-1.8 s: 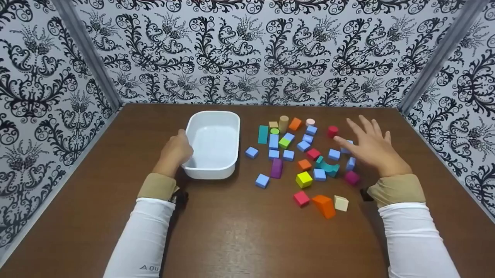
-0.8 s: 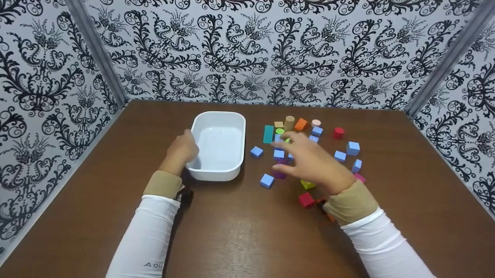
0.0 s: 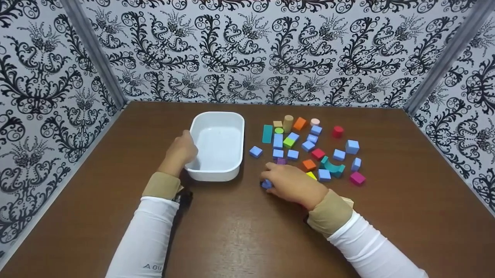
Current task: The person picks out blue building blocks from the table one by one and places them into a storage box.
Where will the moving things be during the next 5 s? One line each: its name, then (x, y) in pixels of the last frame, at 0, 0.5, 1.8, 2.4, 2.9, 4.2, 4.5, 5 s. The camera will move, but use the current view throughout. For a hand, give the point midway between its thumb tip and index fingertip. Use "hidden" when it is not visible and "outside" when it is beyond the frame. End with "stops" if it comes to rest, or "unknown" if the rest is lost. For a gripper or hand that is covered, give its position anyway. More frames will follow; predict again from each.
small blue square block: (266, 184) (271, 181) (217, 153) (219, 159) (219, 159) hidden hidden hidden
right hand: (265, 190) (268, 186) (213, 156) (215, 161) stops

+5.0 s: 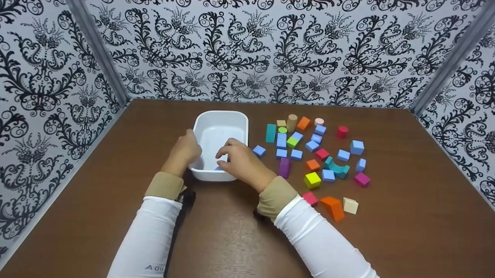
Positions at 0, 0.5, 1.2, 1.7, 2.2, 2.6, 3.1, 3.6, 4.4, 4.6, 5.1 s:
small blue square block: (259, 151) (259, 151) (259, 151) (259, 151) (254, 153) (255, 155) (257, 158) (253, 145) (220, 154) (222, 157) (223, 158)
right hand: (218, 163) (220, 157) (253, 132) (257, 147) (255, 156) (256, 156) (259, 158) (253, 147) (215, 158) (217, 162) (218, 162)

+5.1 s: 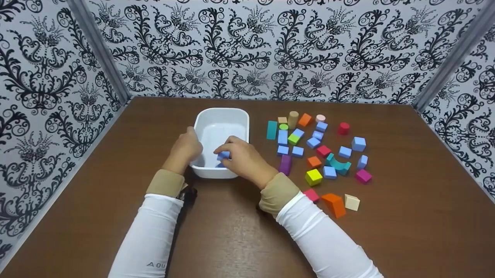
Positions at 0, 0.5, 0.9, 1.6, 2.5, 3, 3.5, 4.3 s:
right hand: (219, 159) (219, 159) (219, 159) (220, 159) (239, 129) (269, 129) (281, 146) (281, 152)

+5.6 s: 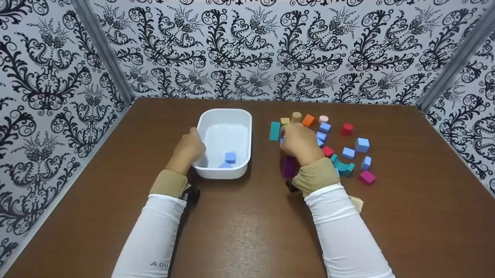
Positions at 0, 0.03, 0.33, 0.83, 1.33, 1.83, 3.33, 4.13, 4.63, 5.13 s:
small blue square block: (282, 141) (282, 141) (275, 136) (258, 135) (236, 143) (228, 155) (228, 158) (225, 162) stops
right hand: (284, 142) (284, 142) (277, 137) (257, 137) (234, 146) (225, 158) (224, 158) (226, 156) (243, 138) (273, 139)

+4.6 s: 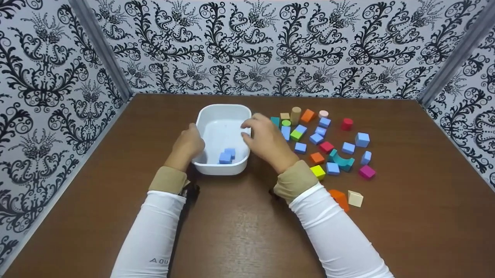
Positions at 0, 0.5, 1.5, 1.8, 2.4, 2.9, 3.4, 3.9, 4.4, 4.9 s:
long blue rectangular block: (285, 133) (285, 133) (285, 133) (285, 133) (282, 136) (280, 136) (277, 126) (239, 130) (223, 139) (227, 144)
right hand: (243, 133) (273, 134) (288, 138) (287, 138) (291, 140) (287, 141) (283, 132) (246, 136) (227, 143) (230, 146)

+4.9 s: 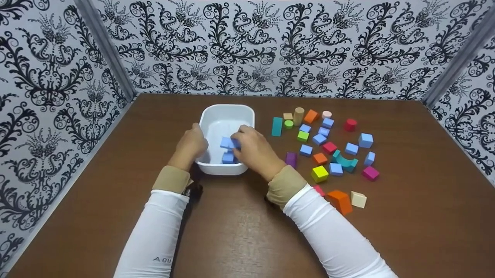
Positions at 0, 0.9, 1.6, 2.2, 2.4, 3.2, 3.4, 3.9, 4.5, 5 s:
right hand: (233, 146) (233, 147) (232, 148) (232, 143) (240, 134) (307, 119) (317, 126) (319, 138) (317, 142) (317, 138)

